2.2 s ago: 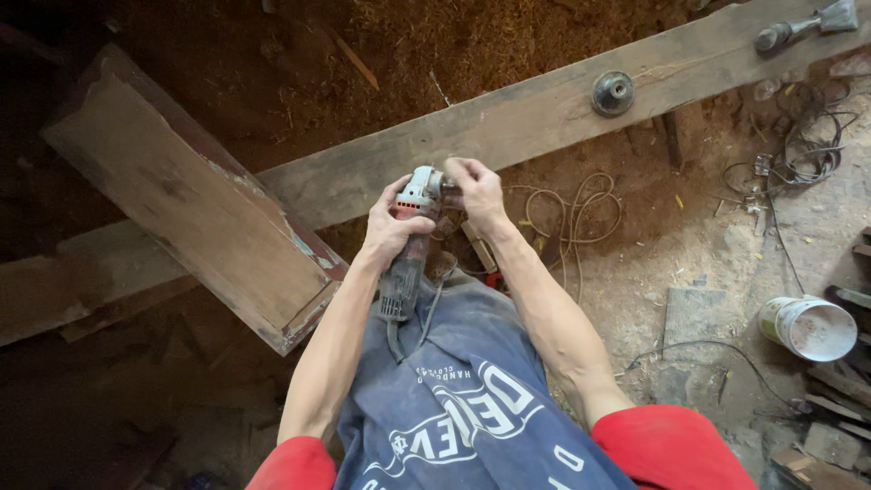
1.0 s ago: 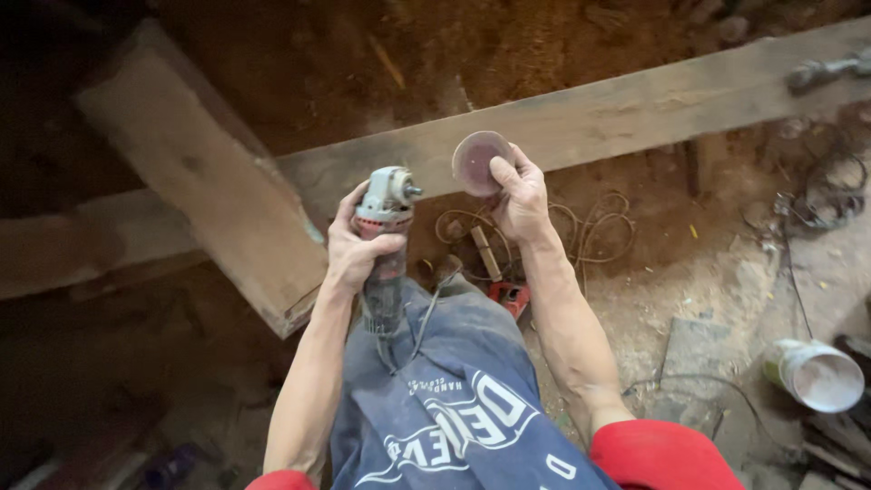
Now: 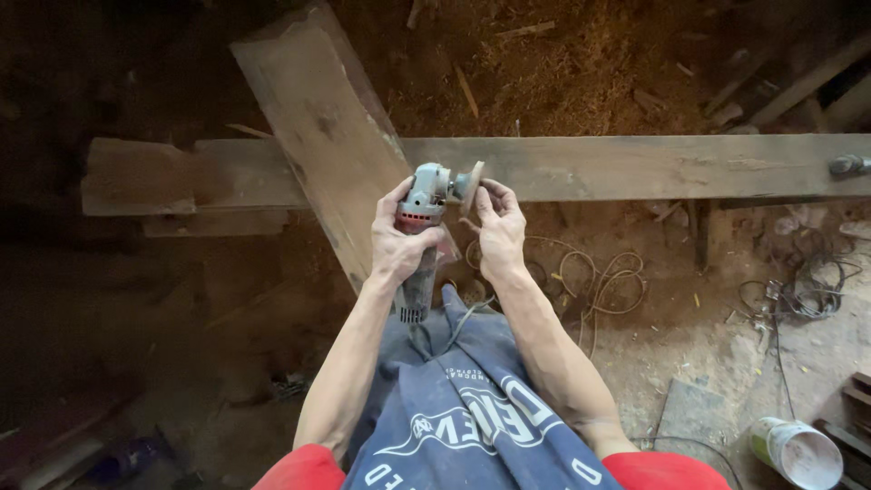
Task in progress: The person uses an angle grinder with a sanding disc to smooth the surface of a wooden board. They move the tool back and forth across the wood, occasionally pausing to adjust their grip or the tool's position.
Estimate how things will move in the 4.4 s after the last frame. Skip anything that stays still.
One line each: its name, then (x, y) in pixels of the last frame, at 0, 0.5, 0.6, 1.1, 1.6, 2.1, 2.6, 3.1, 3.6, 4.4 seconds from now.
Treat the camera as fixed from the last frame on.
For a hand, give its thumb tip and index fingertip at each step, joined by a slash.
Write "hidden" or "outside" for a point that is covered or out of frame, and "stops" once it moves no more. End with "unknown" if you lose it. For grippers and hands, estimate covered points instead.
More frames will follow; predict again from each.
grey and red angle grinder: (419, 235) (389, 245) (388, 247) (391, 243) (390, 244) (391, 245) (393, 247) (394, 246) (401, 249) (450, 198)
round sanding disc with backing pad: (470, 186) (440, 196) (441, 199) (441, 197) (437, 192) (431, 190) (435, 190) (427, 190) (435, 196) (420, 155)
left hand: (444, 231)/(413, 179) (411, 242)/(385, 191) (410, 244)/(385, 191) (413, 244)/(384, 193) (413, 241)/(380, 194) (415, 239)/(379, 194) (416, 240)/(382, 191) (413, 236)/(382, 190) (422, 239)/(395, 191) (463, 272)/(423, 223)
right hand: (484, 190)/(482, 180) (462, 192)/(453, 183) (466, 190)/(459, 182) (465, 190)/(454, 194) (458, 191)/(452, 206) (450, 197)/(445, 183) (459, 188)/(447, 203) (517, 193)/(493, 207) (489, 199)/(461, 190) (456, 194)/(442, 196)

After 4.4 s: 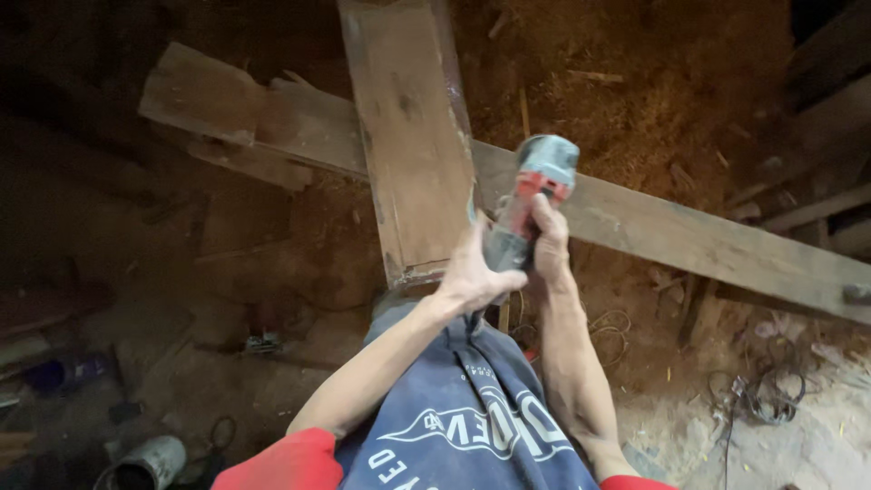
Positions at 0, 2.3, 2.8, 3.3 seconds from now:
grey and red angle grinder: (529, 203) (500, 279) (505, 275) (492, 275)
round sanding disc with backing pad: (533, 152) (489, 236) (498, 230) (478, 234)
wooden board with red-painted edges: (412, 136) hidden (456, 215) (453, 215)
right hand: (537, 201)/(516, 197) (480, 277)/(498, 264) (482, 276)/(501, 262) (468, 280)/(486, 260)

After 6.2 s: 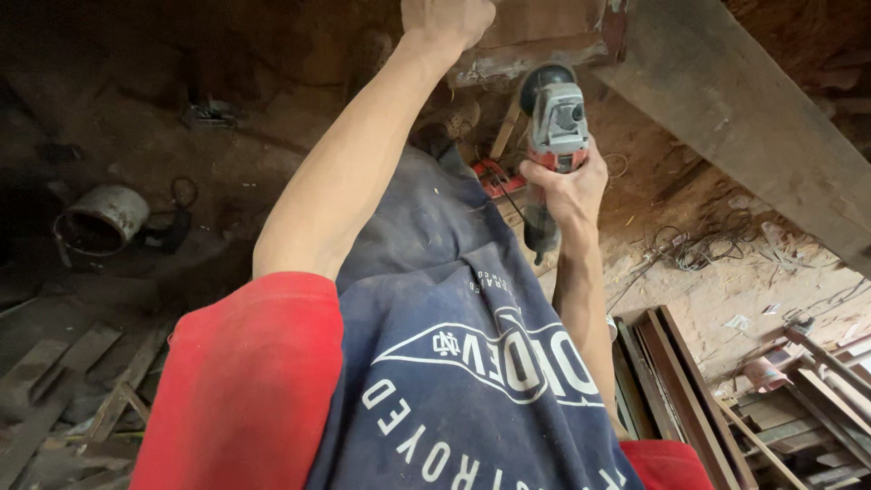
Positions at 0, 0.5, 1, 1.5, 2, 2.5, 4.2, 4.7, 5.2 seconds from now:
grey and red angle grinder: (553, 162) (515, 163) (574, 153) (561, 160) (587, 149) (515, 153) (586, 155) (542, 155) (527, 154)
round sanding disc with backing pad: (547, 90) (503, 94) (573, 80) (560, 90) (587, 77) (503, 90) (589, 82) (543, 88) (527, 88)
wooden board with red-painted edges: hidden hidden (522, 38) (526, 32) (527, 30) (526, 20) hidden (525, 31) (532, 23)
right hand: (520, 162)/(548, 132) (490, 171)/(525, 124) (552, 160)/(582, 124) (544, 166)/(576, 123) (561, 160)/(590, 125) (496, 173)/(528, 119) (556, 158)/(587, 125) (522, 170)/(560, 120) (511, 170)/(548, 115)

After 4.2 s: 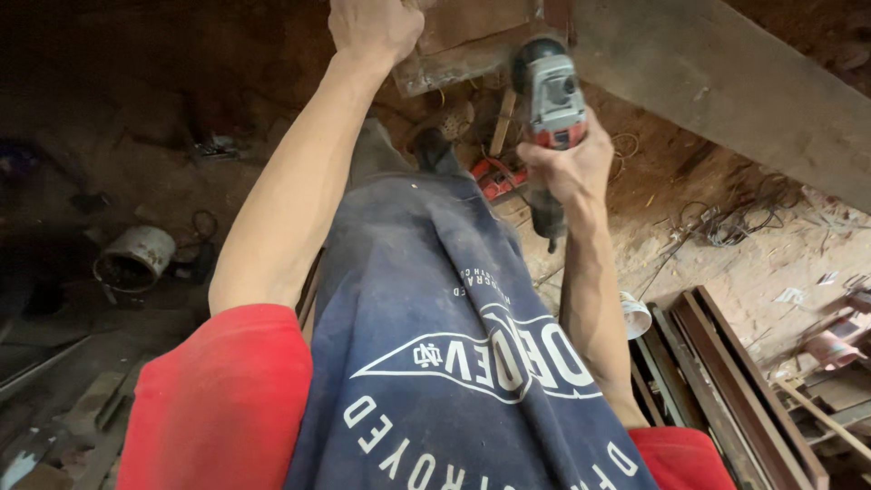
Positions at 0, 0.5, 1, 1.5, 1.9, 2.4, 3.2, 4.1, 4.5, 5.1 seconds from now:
grey and red angle grinder: (554, 137) (509, 146) (492, 148) (592, 111) (626, 166) (590, 172) (568, 180) (545, 144) (552, 132) (547, 128)
round sanding disc with backing pad: (540, 63) (494, 79) (477, 83) (594, 39) (644, 86) (600, 105) (589, 107) (557, 77) (566, 68) (562, 70)
wooden board with red-painted edges: hidden (472, 24) (476, 15) outside outside outside outside outside outside outside
right hand: (522, 147)/(550, 106) (490, 166)/(522, 107) (477, 168)/(507, 104) (565, 124)/(593, 92) (607, 155)/(625, 133) (568, 175)/(588, 151) (555, 170)/(573, 152) (517, 138)/(556, 121) (526, 129)/(567, 115) (527, 142)/(569, 113)

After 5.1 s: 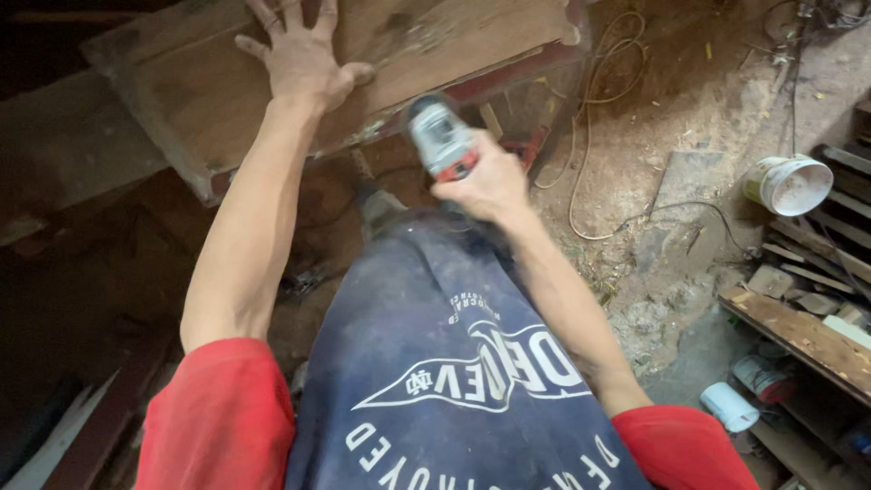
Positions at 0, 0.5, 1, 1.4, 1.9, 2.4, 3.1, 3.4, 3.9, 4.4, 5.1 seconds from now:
grey and red angle grinder: (453, 163) (589, 133) (571, 135) (574, 139) (595, 136) (573, 132) (608, 139) (541, 141) (556, 150) (488, 163) (474, 167)
round sanding disc with backing pad: (430, 117) (571, 71) (553, 75) (561, 76) (586, 69) (563, 66) (606, 71) (530, 81) (545, 88) (469, 109) (451, 115)
wooden board with red-painted edges: (347, 65) (356, 44) (357, 46) (364, 38) (369, 40) (373, 33) (379, 36) (389, 42) (378, 44) (365, 51) (359, 55)
left hand: (371, 74)/outside (376, 82)/outside (376, 83)/outside (380, 77)/outside (379, 77)/outside (382, 75)/outside (385, 72)/outside (389, 69)/outside (384, 73)/outside stops
right hand: (440, 188)/(467, 135) (559, 142)/(584, 112) (544, 149)/(569, 116) (551, 145)/(580, 113) (558, 137)/(589, 105) (549, 143)/(577, 113) (576, 139)/(602, 111) (528, 154)/(561, 112) (517, 161)/(550, 126) (480, 181)/(509, 134) (465, 187)/(489, 136)

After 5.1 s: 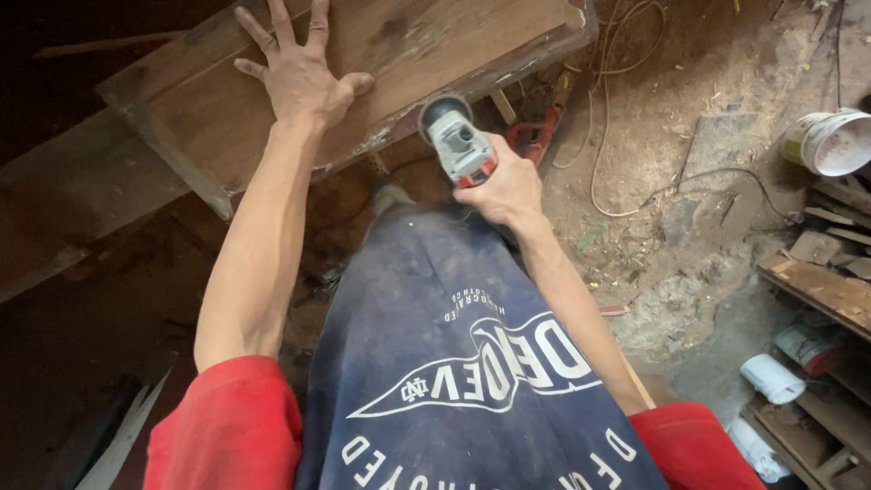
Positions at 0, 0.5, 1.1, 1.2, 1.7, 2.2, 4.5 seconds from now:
grey and red angle grinder: (474, 169) (463, 173) (471, 176) (432, 186) (448, 186) (462, 178) (388, 217)
round sanding disc with backing pad: (445, 118) (434, 125) (440, 125) (404, 140) (419, 135) (434, 129) (350, 174)
wooden board with red-painted edges: (347, 68) (347, 70) (349, 79) (343, 78) (347, 81) (352, 79) (477, 62)
left hand: (374, 84)/outside (377, 80)/outside (372, 84)/(325, 19) (374, 82)/(326, 18) (375, 80)/(327, 15) (375, 79)/(321, 27) (377, 94)/(352, 87)
right hand: (466, 191)/(486, 135) (457, 191)/(476, 137) (433, 202)/(453, 144) (430, 208)/(447, 152) (431, 206)/(449, 149) (441, 199)/(463, 145) (376, 242)/(390, 187)

